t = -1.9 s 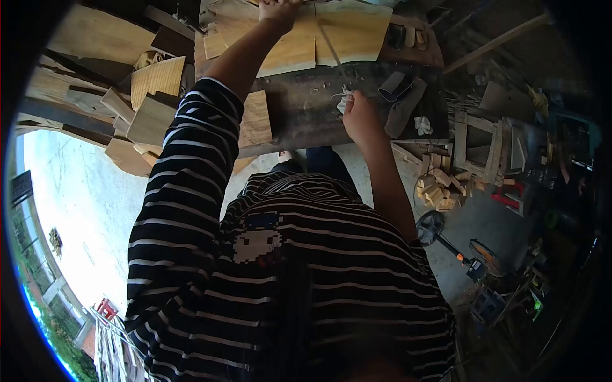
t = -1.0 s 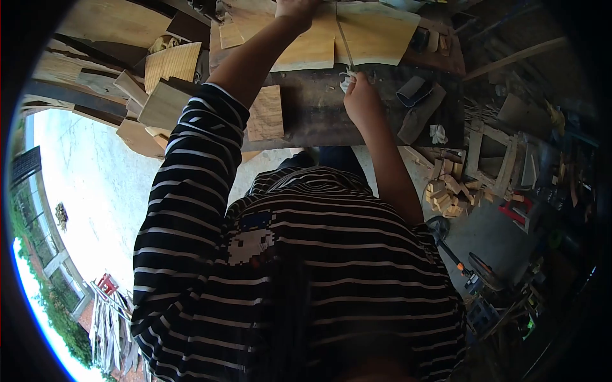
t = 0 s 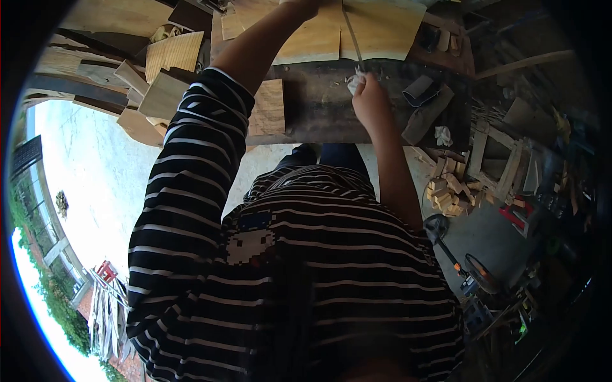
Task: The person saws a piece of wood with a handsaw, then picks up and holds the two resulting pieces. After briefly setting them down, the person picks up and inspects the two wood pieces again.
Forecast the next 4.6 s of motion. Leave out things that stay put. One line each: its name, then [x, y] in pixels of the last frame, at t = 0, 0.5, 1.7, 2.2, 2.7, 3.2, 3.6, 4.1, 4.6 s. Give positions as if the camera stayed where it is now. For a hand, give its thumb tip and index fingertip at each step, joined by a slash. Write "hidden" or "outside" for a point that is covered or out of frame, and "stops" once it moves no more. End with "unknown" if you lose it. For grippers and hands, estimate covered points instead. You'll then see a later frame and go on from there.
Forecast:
handsaw with cloth-wrapped handle: [355, 48] [348, 34] [349, 42] [323, 84] [329, 89] [331, 102] [330, 108] [337, 118] [331, 113]
wide wooden board with saw cut: [327, 31] [327, 28] [312, 43] [303, 94] [311, 98] [310, 111] [309, 116] [315, 119] [308, 119]
left hand: [315, 2]/outside [312, 5]/outside [313, 5]/outside [292, 57]/[286, 54] [297, 84]/[284, 62] [300, 90]/[285, 73] [300, 80]/[285, 81] [320, 90]/[302, 86] [306, 71]/[297, 85]
right hand: [360, 79]/[361, 80] [350, 60]/[353, 64] [361, 69]/[364, 73] [337, 107]/[342, 108] [341, 119]/[345, 121] [345, 136]/[347, 134] [344, 140]/[346, 139] [347, 143]/[350, 146] [343, 131]/[346, 133]

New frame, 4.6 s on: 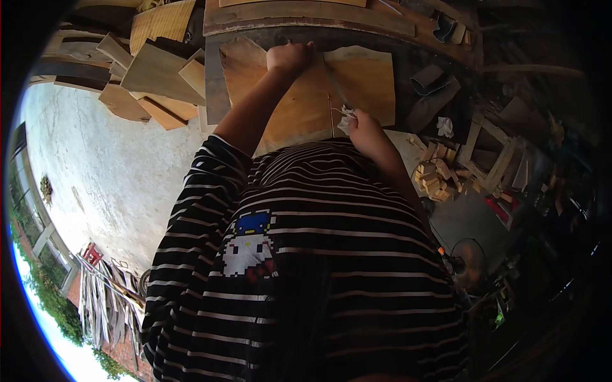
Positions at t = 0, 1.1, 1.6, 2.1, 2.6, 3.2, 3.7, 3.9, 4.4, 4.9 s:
handsaw with cloth-wrapped handle: [338, 94] [355, 101] [352, 92] [358, 94] [355, 110] [373, 87] [359, 90] [351, 88] [327, 89] [327, 89]
wide wooden board with saw cut: [310, 97] [316, 96] [315, 98] [312, 101] [310, 99] [323, 84] [308, 83] [306, 86] [303, 79] [300, 87]
left hand: [312, 46]/[300, 60] [321, 44]/[318, 47] [329, 47]/[322, 49] [341, 47]/[326, 53] [322, 45]/[308, 57] [366, 46]/[358, 43] [336, 33]/[328, 27] [324, 39]/[311, 45] [298, 41]/[296, 42] [213, 6]/[209, 11]
right hand: [350, 114]/[351, 117] [372, 135]/[372, 140] [361, 112]/[361, 118] [365, 113]/[366, 120] [377, 149]/[376, 153] [375, 101]/[377, 115] [377, 121]/[379, 133] [369, 118]/[371, 125] [226, 122]/[239, 103] [192, 159]/[195, 136]

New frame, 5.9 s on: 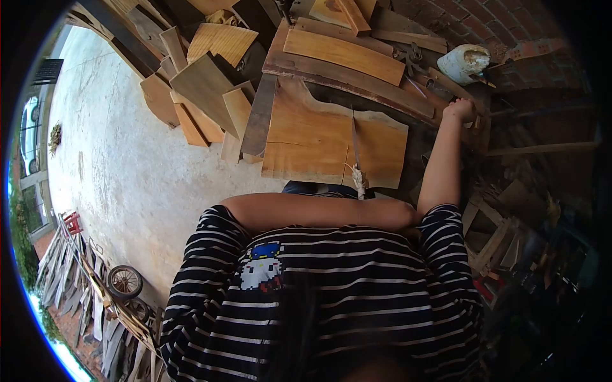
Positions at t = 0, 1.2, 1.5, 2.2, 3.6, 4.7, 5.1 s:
handsaw with cloth-wrapped handle: [356, 151] [383, 162] [385, 159] [388, 163] [387, 162] [377, 155] [377, 154]
wide wooden board with saw cut: [332, 143] [347, 148] [357, 146] [351, 145] [349, 149] stops
left hand: [415, 238]/[417, 225] [371, 133]/[371, 128] [375, 130]/[379, 124] [371, 122]/[374, 121] [364, 123]/[361, 115] [368, 130]/[366, 122] [367, 130]/[367, 121]
right hand: [467, 101]/[464, 100] [389, 191]/[390, 198] [382, 179]/[383, 186] [391, 197]/[390, 205] [396, 191]/[397, 195] [379, 174]/[380, 176] [380, 173]/[382, 177]

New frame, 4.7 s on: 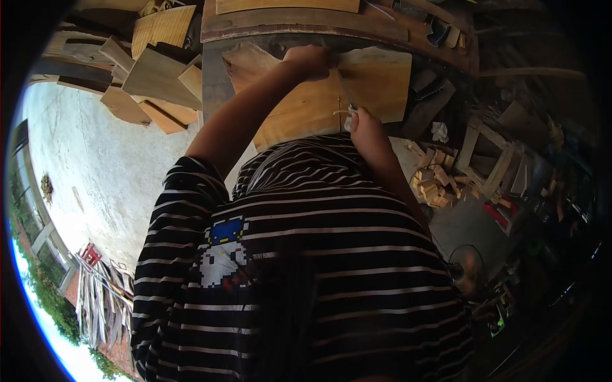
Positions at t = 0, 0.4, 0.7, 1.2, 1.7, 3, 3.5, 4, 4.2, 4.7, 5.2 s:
handsaw with cloth-wrapped handle: [344, 94] [345, 92] [352, 102] [347, 104] [354, 107] [356, 108] [355, 109] [351, 96] [349, 96] [352, 98] [349, 94]
left hand: [331, 67]/[327, 60] [330, 68]/[328, 57] [331, 68]/[327, 59] [319, 63]/[319, 55] [326, 67]/[327, 58] [332, 57]/[322, 59] [341, 61]/[329, 65] [342, 59]/[331, 62] [341, 59]/[329, 65] [341, 56]/[327, 62] [345, 60]/[331, 66]
right hand: [353, 114]/[357, 116] [356, 113]/[359, 116] [366, 132]/[370, 137] [360, 139]/[366, 145] [371, 146]/[375, 153] [377, 144]/[380, 151] [375, 147]/[378, 154] [361, 120]/[364, 126] [361, 122]/[364, 129] [363, 123]/[367, 130] [357, 118]/[362, 124]

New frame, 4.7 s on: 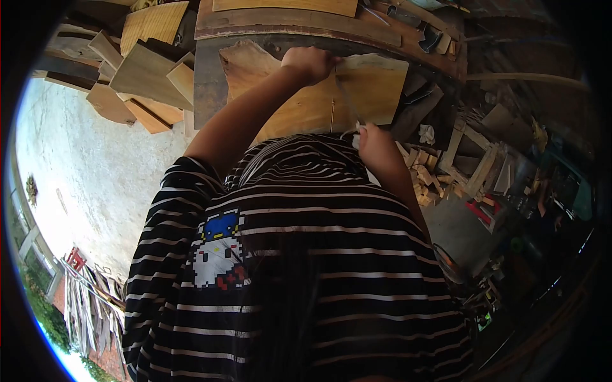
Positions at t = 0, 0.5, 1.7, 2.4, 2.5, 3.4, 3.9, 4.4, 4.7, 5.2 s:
handsaw with cloth-wrapped handle: [348, 101] [345, 98] [346, 100] [346, 95] [350, 101] [357, 108] [349, 98] [360, 108] [359, 103] [362, 114]
wide wooden board with saw cut: [313, 97] [314, 100] [316, 101] [319, 96] [318, 97] [319, 96] [321, 97] [324, 96] [329, 99] [324, 100]
left hand: [339, 60]/[324, 65] [343, 64]/[328, 69] [346, 68]/[331, 70] [345, 62]/[331, 64] [344, 61]/[330, 63] [345, 59]/[330, 60] [346, 60]/[331, 61] [349, 60]/[335, 60] [354, 63]/[339, 62] [350, 64]/[334, 64]
right hand: [358, 126]/[361, 133] [352, 121]/[357, 127] [352, 120]/[356, 125] [351, 115]/[355, 118] [358, 128]/[361, 132] [368, 140]/[370, 145] [355, 120]/[358, 123] [370, 138]/[373, 141] [364, 125]/[368, 127] [378, 148]/[378, 152]

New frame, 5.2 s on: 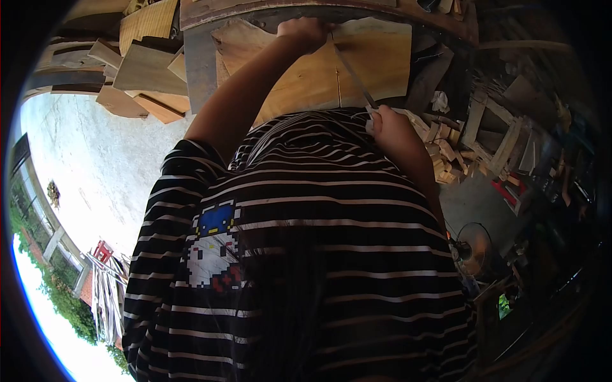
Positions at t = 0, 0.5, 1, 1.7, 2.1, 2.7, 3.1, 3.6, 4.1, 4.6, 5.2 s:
handsaw with cloth-wrapped handle: [353, 77] [350, 77] [345, 72] [344, 71] [344, 69] [350, 81] [354, 84] [353, 79] [348, 70] [353, 76] [350, 68]
left hand: [335, 27]/[321, 31] [330, 27]/[318, 31] [326, 24]/[314, 29] [329, 24]/[320, 26] [320, 15]/[310, 18] [332, 29]/[325, 30] [337, 32]/[329, 30] [342, 32]/[335, 31] stops
right hand: [374, 114]/[377, 119] [368, 115]/[372, 120] [365, 110]/[369, 115] [355, 100]/[359, 105] [361, 108]/[367, 114] [364, 115]/[367, 121] [369, 120]/[372, 126] [362, 110]/[365, 116] [355, 94]/[358, 99] [364, 108]/[366, 115] [354, 92]/[359, 96]

